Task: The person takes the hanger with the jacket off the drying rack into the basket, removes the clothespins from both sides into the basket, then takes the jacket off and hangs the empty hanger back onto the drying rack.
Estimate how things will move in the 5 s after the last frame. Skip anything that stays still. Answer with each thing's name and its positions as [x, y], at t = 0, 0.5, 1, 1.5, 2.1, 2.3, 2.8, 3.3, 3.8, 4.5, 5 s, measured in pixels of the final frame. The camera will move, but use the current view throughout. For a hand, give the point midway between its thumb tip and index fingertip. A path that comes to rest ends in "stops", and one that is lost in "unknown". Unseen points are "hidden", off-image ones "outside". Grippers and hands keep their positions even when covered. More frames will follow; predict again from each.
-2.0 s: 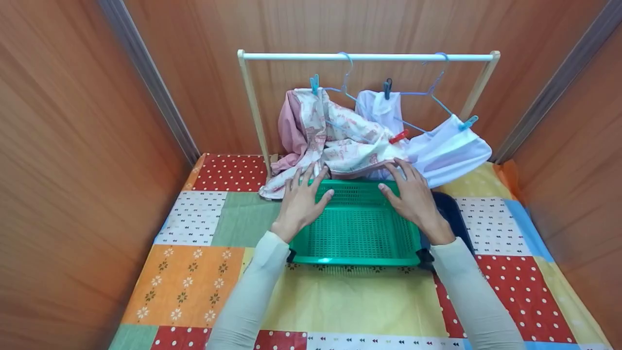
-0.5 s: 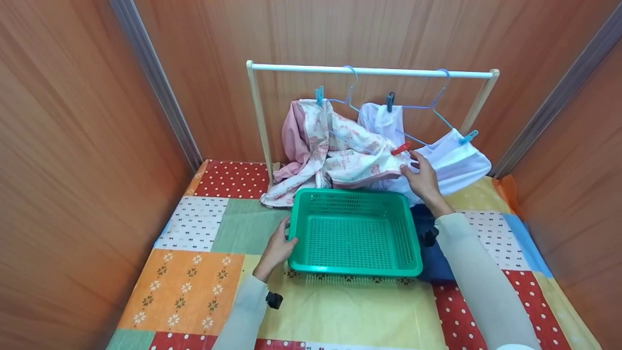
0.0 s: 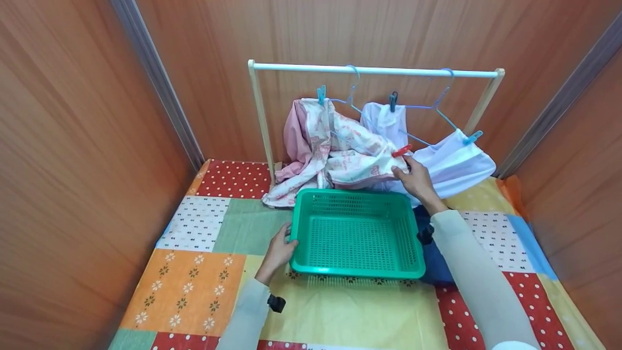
pink and floral jacket: [334, 151] [335, 149] [334, 150] [335, 150] [334, 149] [335, 147] [338, 144] [344, 154] [350, 168] [353, 185] [348, 192]
blue wire hanger: [352, 108] [351, 107] [350, 108] [350, 107] [347, 105] [348, 101] [353, 98] [360, 111] [368, 137] [364, 171] [356, 187]
red clothespin: [402, 151] [402, 151] [402, 150] [402, 148] [403, 144] [405, 141] [415, 139] [426, 152] [435, 169] [432, 192] [424, 200]
teal clothespin: [322, 95] [321, 95] [321, 95] [320, 94] [316, 94] [317, 90] [320, 87] [325, 98] [326, 126] [324, 167] [320, 188]
right hand: [392, 162] [394, 164] [392, 160] [394, 157] [394, 156] [396, 154] [404, 152] [415, 164] [424, 178] [422, 201] [417, 212]

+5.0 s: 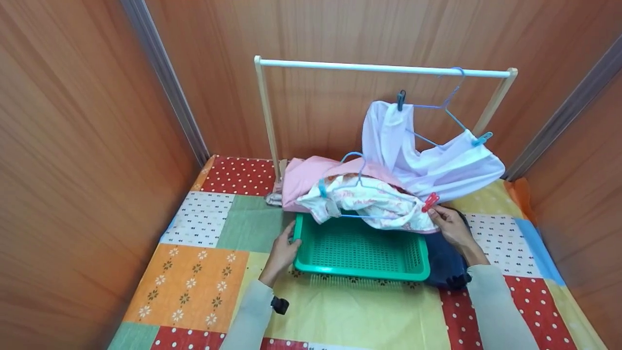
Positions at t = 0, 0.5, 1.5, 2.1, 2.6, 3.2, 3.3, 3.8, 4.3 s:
red clothespin: [430, 202] [425, 206] [424, 207] [425, 207] [426, 210] [426, 210] [425, 210] [427, 209] [445, 207]
left hand: [292, 229] [292, 229] [298, 201] stops
right hand: [422, 214] [418, 214] [417, 215] [418, 214] [421, 213] [426, 206] [426, 206] [429, 206] [444, 204]

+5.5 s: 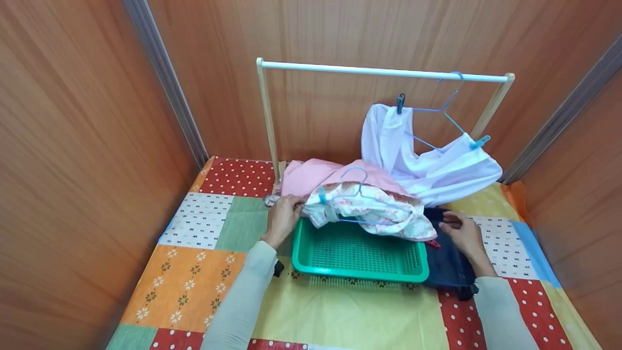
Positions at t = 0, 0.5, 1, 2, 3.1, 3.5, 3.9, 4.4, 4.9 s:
right hand: [438, 218] [428, 204] [405, 204] [341, 207] [314, 193] [314, 194] [315, 193] stops

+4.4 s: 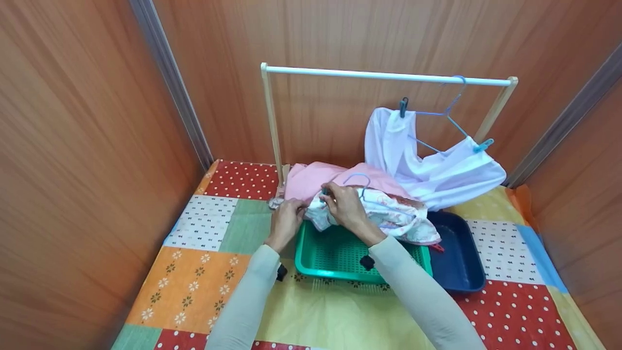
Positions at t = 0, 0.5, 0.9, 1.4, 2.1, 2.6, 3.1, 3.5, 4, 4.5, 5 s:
pink and floral jacket: [360, 194] [359, 191] [343, 195] [353, 199] stops
blue wire hanger: [364, 197] [364, 192] [364, 182] [363, 200] stops
teal clothespin: [326, 193] [329, 192] [349, 192] [392, 194] [446, 211] [455, 227] hidden hidden hidden hidden hidden
right hand: [317, 192] [319, 192] [340, 191] [383, 192] [437, 209] [448, 224] [449, 235] [447, 226] [426, 209] [408, 206] [397, 207]

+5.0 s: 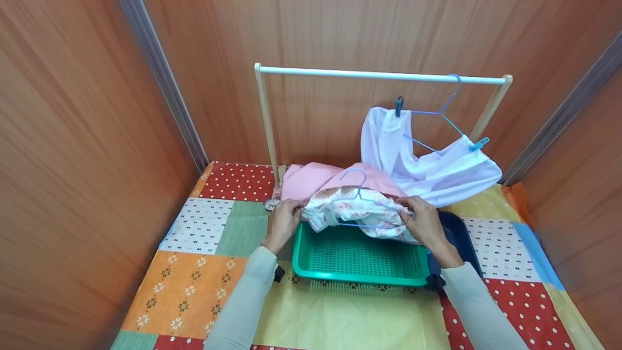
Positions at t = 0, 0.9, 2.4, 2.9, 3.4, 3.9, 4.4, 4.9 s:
right hand: [393, 207] [404, 213] [415, 221] [417, 223] [419, 224] [418, 222] [418, 223] [423, 218]

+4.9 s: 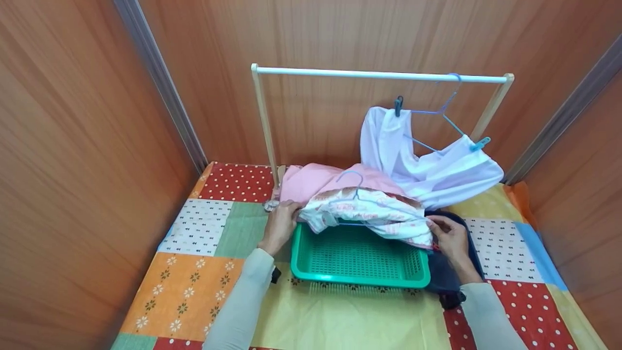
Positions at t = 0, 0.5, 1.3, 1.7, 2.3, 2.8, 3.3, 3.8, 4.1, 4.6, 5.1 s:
blue wire hanger: [357, 200] [352, 195] [353, 194] [355, 195] [356, 195] [359, 197] [377, 201] [400, 203] [412, 203] [427, 192] [423, 168]
left hand: [298, 209] [296, 208] [298, 208] [300, 208] [299, 208] [299, 211] [299, 219] [300, 227] stops
right hand: [424, 219] [427, 215] [415, 217] [417, 219] [420, 211] [424, 214] [447, 214] [472, 216] [485, 218] [497, 217] [494, 195]

